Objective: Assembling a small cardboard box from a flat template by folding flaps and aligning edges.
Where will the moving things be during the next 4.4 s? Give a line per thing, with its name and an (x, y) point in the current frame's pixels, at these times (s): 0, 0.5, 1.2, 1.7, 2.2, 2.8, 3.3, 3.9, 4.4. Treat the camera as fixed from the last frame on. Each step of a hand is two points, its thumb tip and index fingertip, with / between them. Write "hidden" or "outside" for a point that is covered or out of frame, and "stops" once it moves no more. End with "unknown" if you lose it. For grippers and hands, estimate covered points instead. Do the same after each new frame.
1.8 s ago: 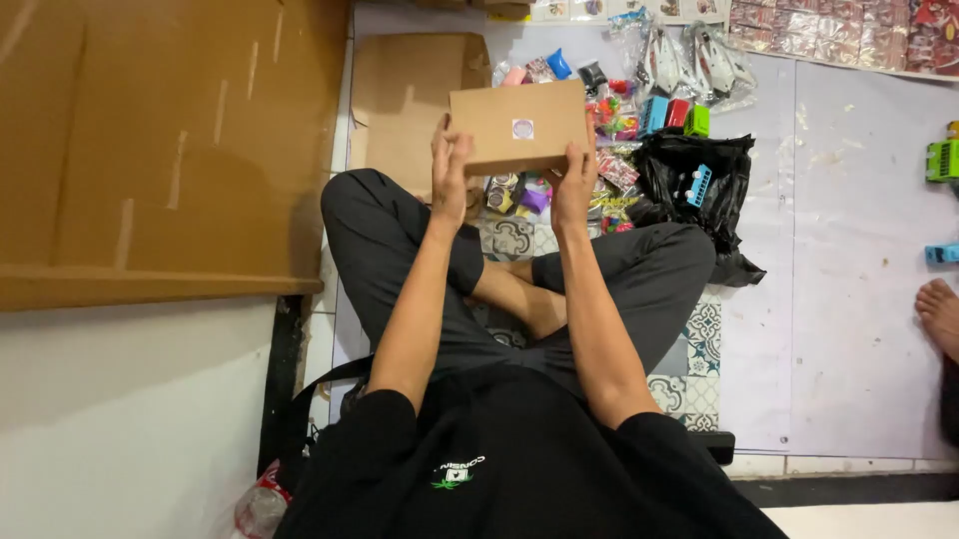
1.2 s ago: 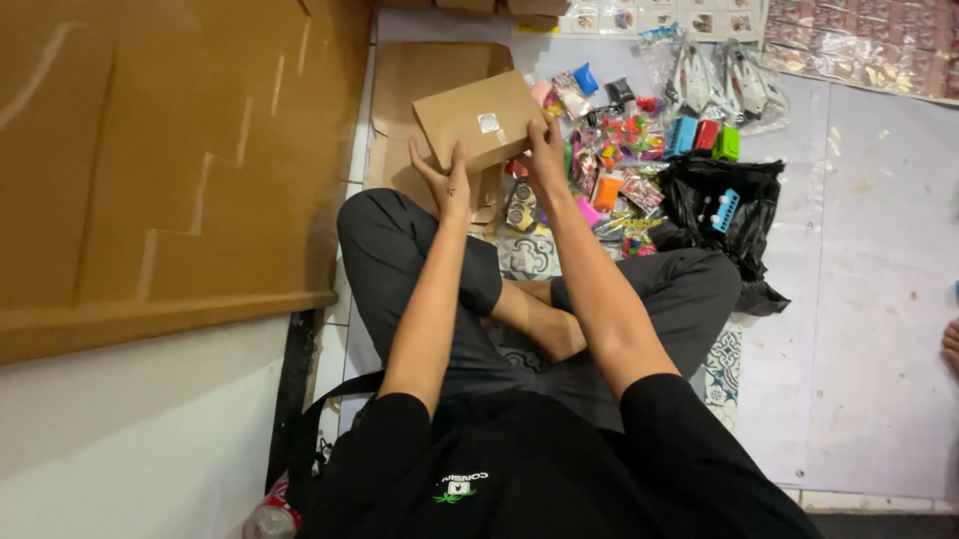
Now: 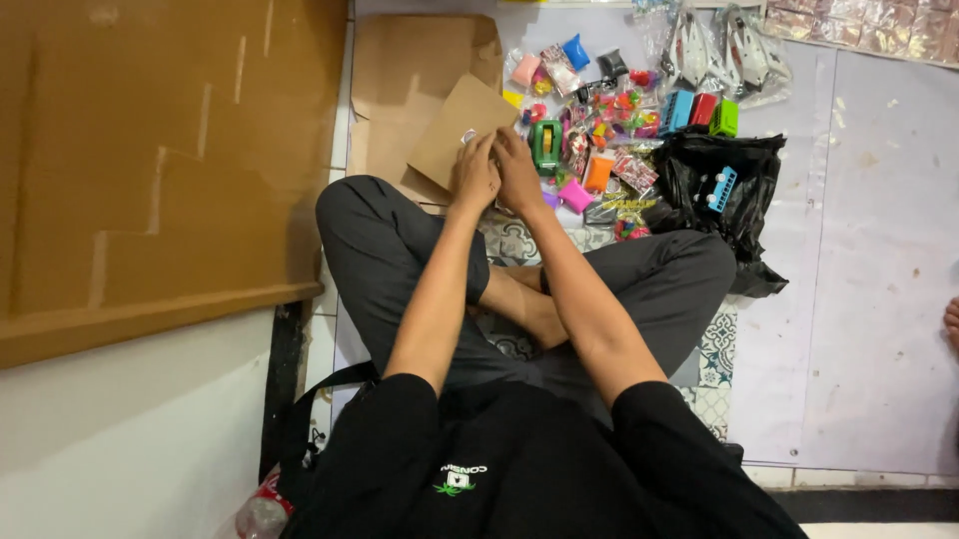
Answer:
closed brown cardboard box with round sticker: (462, 135) (470, 143) (470, 143) (470, 143) (470, 143) (470, 136) (468, 132) (507, 121) (579, 125)
left hand: (490, 163)/(495, 132) (535, 180)/(551, 134) (535, 184)/(562, 151) (529, 199)/(556, 148) (538, 188)/(560, 148) (496, 162)/(488, 147) (484, 176)/(468, 126) (505, 149)/(499, 112) (563, 181)/(556, 157)
right hand: (489, 159)/(487, 140) (547, 172)/(549, 175) (553, 179)/(553, 181) (557, 183)/(557, 183) (555, 180)/(557, 183) (524, 171)/(523, 174) (499, 156)/(500, 161) (526, 150)/(525, 156) (584, 166)/(578, 170)

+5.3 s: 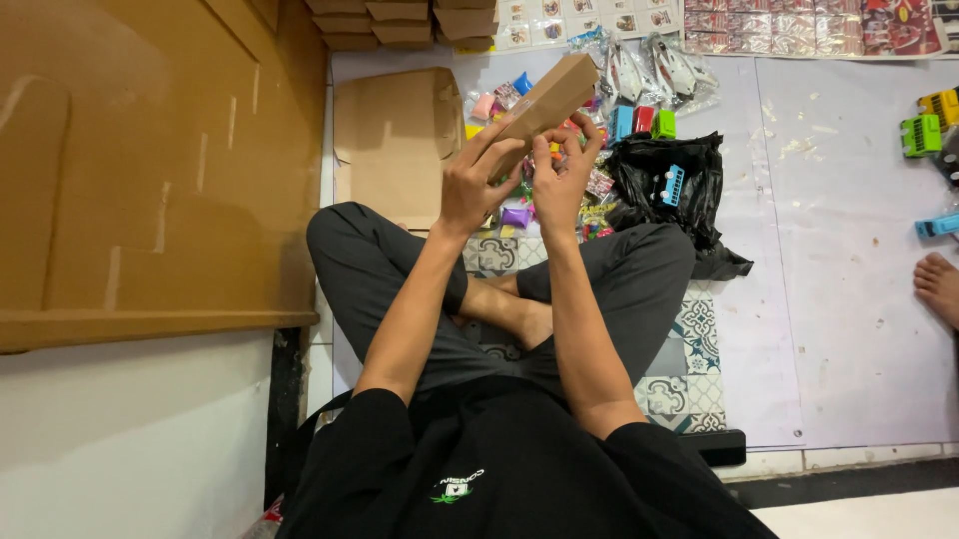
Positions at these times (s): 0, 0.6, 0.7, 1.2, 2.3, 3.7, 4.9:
closed brown cardboard box with round sticker: (539, 114) (539, 108) (539, 105) (517, 116) (490, 153) outside outside
left hand: (518, 162)/(522, 146) (517, 165)/(520, 154) (515, 166)/(518, 153) (507, 172)/(501, 159) (479, 187)/(453, 162) outside outside
right hand: (542, 136)/(540, 137) (531, 135)/(549, 145) (530, 139)/(547, 148) (529, 138)/(541, 139) (512, 171)/(536, 148) outside outside

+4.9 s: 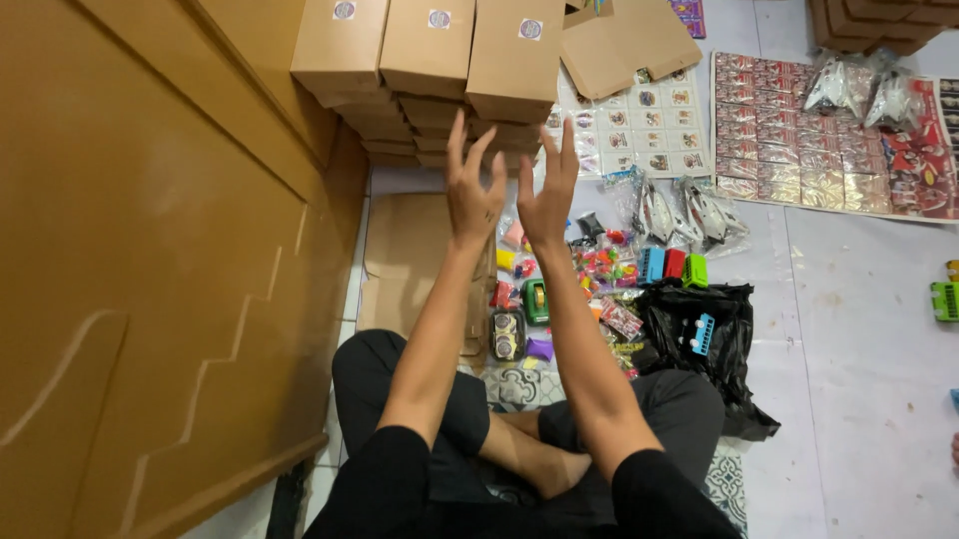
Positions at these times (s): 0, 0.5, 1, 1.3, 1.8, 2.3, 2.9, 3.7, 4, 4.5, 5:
flat brown cardboard box template: (415, 266) (415, 266) (415, 266) (415, 266) (423, 268) (497, 282) (530, 319) (595, 304) (549, 278) (565, 289) (511, 306)
left hand: (498, 156)/(495, 128) (446, 300)/(449, 295) (428, 308)/(429, 298) (427, 309)/(430, 300) (434, 315)/(438, 305) (409, 332)/(413, 324) (511, 343)/(489, 320) (501, 365)/(514, 342) (486, 349)/(488, 342) (516, 375)/(517, 353) (519, 372)/(520, 355)
right hand: (525, 155)/(541, 123) (463, 308)/(466, 293) (450, 329)/(457, 309) (457, 322)/(468, 299) (474, 315)/(476, 314) (552, 338)/(557, 334) (566, 386)/(586, 358) (594, 377)/(595, 358) (531, 399)/(565, 362) (548, 392)/(601, 360) (532, 393)/(551, 381)

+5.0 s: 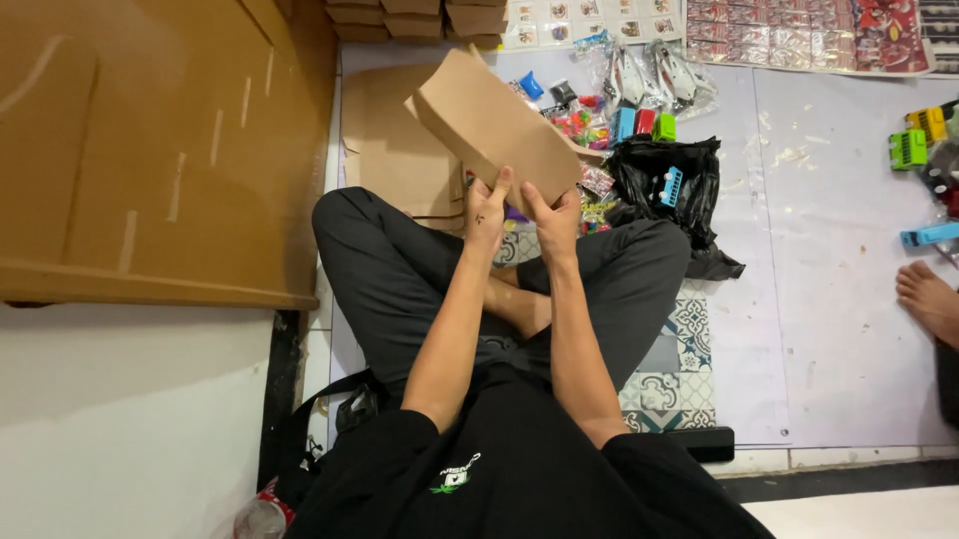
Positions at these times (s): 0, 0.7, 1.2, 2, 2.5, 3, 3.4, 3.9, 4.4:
flat brown cardboard box template: (498, 132) (513, 125) (524, 122) (516, 128) (513, 131) (497, 143) (499, 145) (495, 147) (490, 145)
left hand: (507, 163)/(507, 154) (495, 146)/(481, 161) (479, 150)/(493, 157) (487, 155)/(491, 161) (480, 150)/(466, 149) (488, 162)/(477, 158) (491, 160)/(485, 158) (450, 157)/(454, 161) (420, 147)/(434, 133)

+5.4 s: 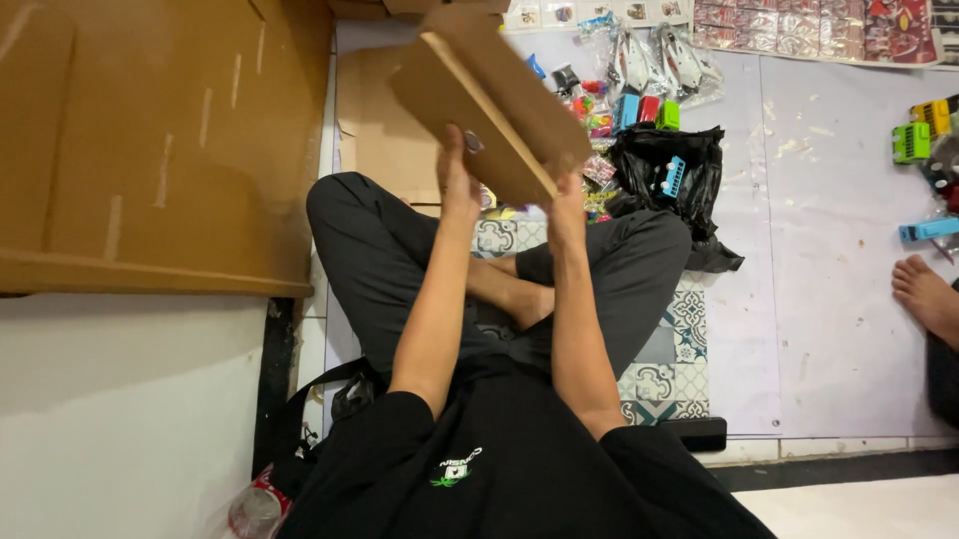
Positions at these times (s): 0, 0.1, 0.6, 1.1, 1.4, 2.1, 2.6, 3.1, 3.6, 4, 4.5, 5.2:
flat brown cardboard box template: (491, 108) (475, 97) (504, 121) (490, 100) (479, 97) (487, 103) (483, 106) (517, 146) (498, 145) (479, 127) (494, 125) (502, 146)
left hand: (449, 128)/(462, 133) (441, 114)/(438, 114) (492, 150)/(481, 134) (488, 136)/(476, 123) (496, 155)/(491, 146) (412, 120)/(428, 115) (416, 143)/(418, 145) (407, 142)/(451, 130) (448, 151)/(424, 159) (454, 135)/(444, 138) (454, 139)/(443, 141) (427, 140)/(435, 119)
right hand: (538, 173)/(546, 165) (586, 160)/(594, 151) (514, 166)/(535, 158) (527, 150)/(532, 146) (522, 158)/(529, 154) (517, 167)/(524, 164) (537, 168)/(559, 154) (574, 162)/(596, 146) (580, 153)/(611, 129) (497, 197)/(522, 143) (546, 172)/(587, 153) (535, 172)/(540, 166)

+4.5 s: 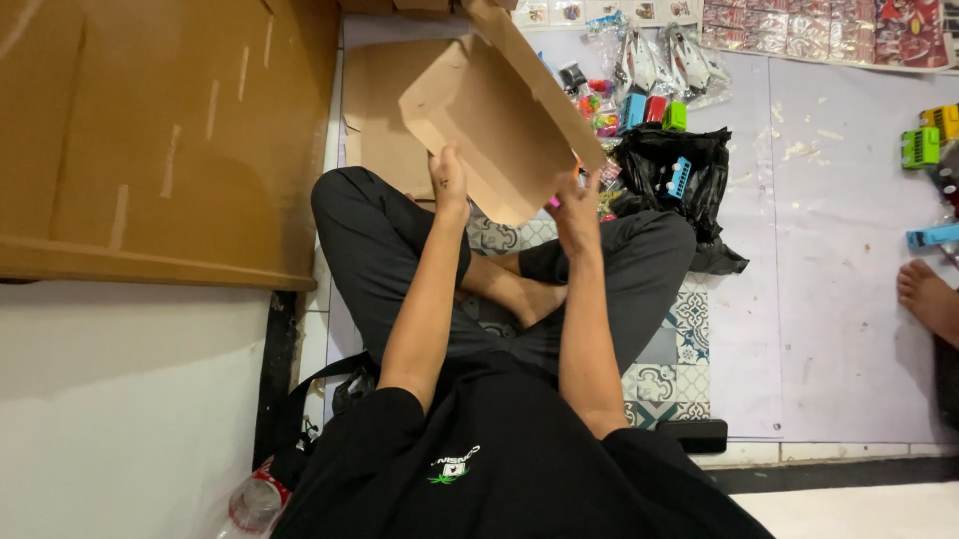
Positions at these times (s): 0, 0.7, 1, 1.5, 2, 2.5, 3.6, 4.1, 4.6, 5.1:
flat brown cardboard box template: (501, 123) (508, 144) (522, 123) (512, 110) (502, 130) (504, 123) (473, 105) (519, 125) (537, 87) (546, 143)
left hand: (460, 136)/(450, 137) (434, 137)/(442, 115) (463, 142)/(486, 130) (497, 147)/(494, 150) (447, 132)/(457, 146) (420, 126)/(431, 127) (480, 127)/(457, 119) (512, 136)/(511, 137) (529, 146)/(525, 118) (526, 133)/(524, 103)
right hand: (552, 171)/(593, 152) (541, 170)/(546, 164) (550, 165)/(553, 160) (513, 173)/(530, 159) (517, 185)/(529, 170) (518, 183)/(527, 170) (583, 160)/(596, 145) (529, 150)/(546, 129) (524, 160)/(538, 121) (558, 144)/(534, 115)

